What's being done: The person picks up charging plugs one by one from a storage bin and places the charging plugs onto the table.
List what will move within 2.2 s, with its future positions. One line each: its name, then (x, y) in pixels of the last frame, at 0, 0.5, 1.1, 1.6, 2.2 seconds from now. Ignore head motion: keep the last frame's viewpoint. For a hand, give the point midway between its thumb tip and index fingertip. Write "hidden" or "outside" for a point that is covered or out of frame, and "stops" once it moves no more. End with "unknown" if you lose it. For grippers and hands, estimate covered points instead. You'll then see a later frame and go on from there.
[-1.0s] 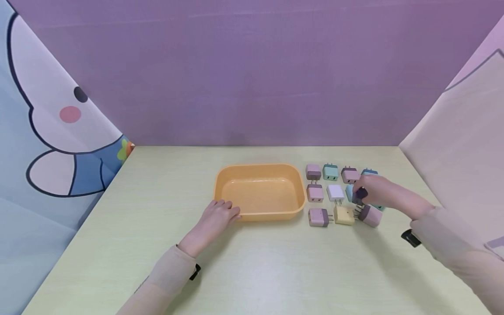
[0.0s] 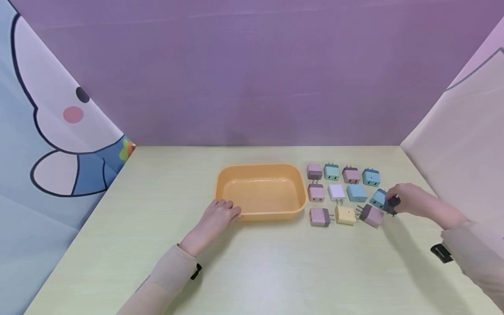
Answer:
dark purple charging plug: (391, 205) (398, 211) (398, 215) (397, 217) hidden
right hand: (390, 206) (397, 212) (398, 217) (397, 217) unknown

